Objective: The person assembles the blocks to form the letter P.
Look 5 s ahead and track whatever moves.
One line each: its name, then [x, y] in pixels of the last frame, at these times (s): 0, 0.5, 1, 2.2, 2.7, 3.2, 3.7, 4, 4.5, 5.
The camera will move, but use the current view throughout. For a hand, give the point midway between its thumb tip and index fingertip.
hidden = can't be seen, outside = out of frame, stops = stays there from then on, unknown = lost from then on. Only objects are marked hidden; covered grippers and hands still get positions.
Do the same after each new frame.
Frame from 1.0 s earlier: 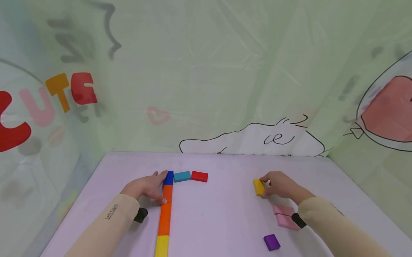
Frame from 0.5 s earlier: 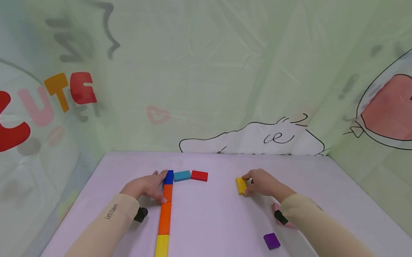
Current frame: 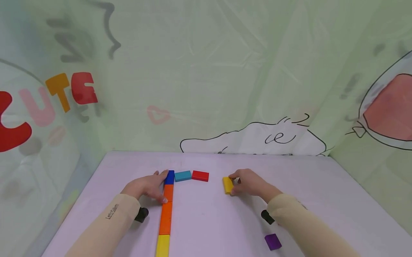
yellow rectangular block: [228, 185] [219, 184] [214, 182] stops
purple square block: [273, 242] [273, 242] [273, 242] [273, 242] [273, 242] [273, 242] [273, 241] [273, 242] [257, 233] [227, 216]
right hand: [240, 185] [230, 184] [225, 183] [225, 183] [233, 188] [262, 218] [285, 241] [286, 241] [270, 233] [240, 217]

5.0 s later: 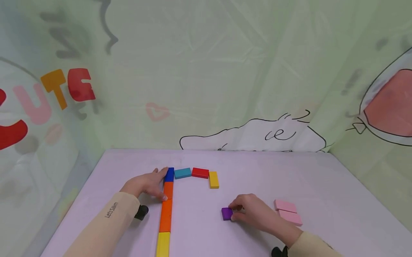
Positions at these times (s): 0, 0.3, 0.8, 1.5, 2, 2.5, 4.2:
purple square block: [227, 213] [213, 207] [202, 203] [188, 200] [181, 199] [178, 199] [177, 200]
right hand: [240, 214] [226, 207] [214, 203] [200, 200] [192, 199] [190, 199] [188, 199]

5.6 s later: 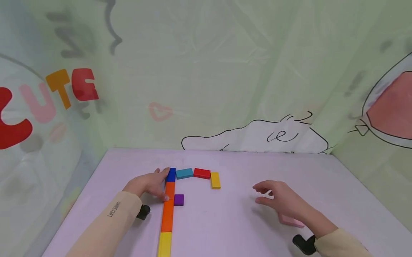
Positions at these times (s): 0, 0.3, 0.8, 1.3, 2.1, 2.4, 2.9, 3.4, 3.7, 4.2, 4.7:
pink rectangular block: hidden hidden [287, 207] [287, 207] [279, 204] [266, 202] [249, 202] [235, 202] [229, 202] [218, 202] [209, 201]

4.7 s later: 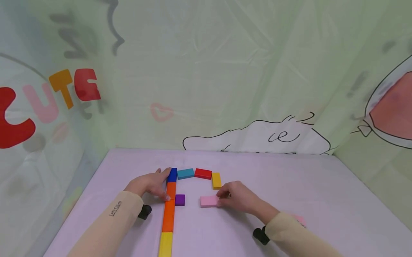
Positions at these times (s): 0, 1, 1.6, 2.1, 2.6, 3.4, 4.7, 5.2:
pink rectangular block: [210, 201] [199, 201] [197, 201] stops
right hand: [226, 201] [215, 201] [213, 201] [212, 201] [212, 201] [212, 201] [238, 202] [268, 206]

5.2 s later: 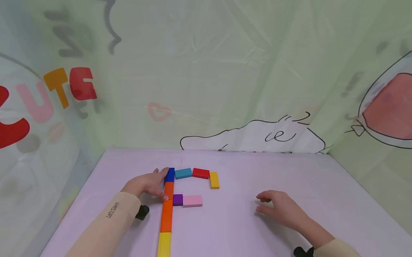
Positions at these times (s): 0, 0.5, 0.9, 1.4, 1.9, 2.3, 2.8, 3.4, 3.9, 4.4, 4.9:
pink rectangular block: [290, 216] [290, 216] [291, 219] [289, 216] [281, 213] [278, 212] [261, 209] [231, 203] [219, 202] [216, 201] [212, 201]
right hand: [265, 205] [291, 211] [300, 222] [295, 218] [290, 211] [286, 212] [269, 210] [242, 204] [230, 201] [226, 202] [221, 200]

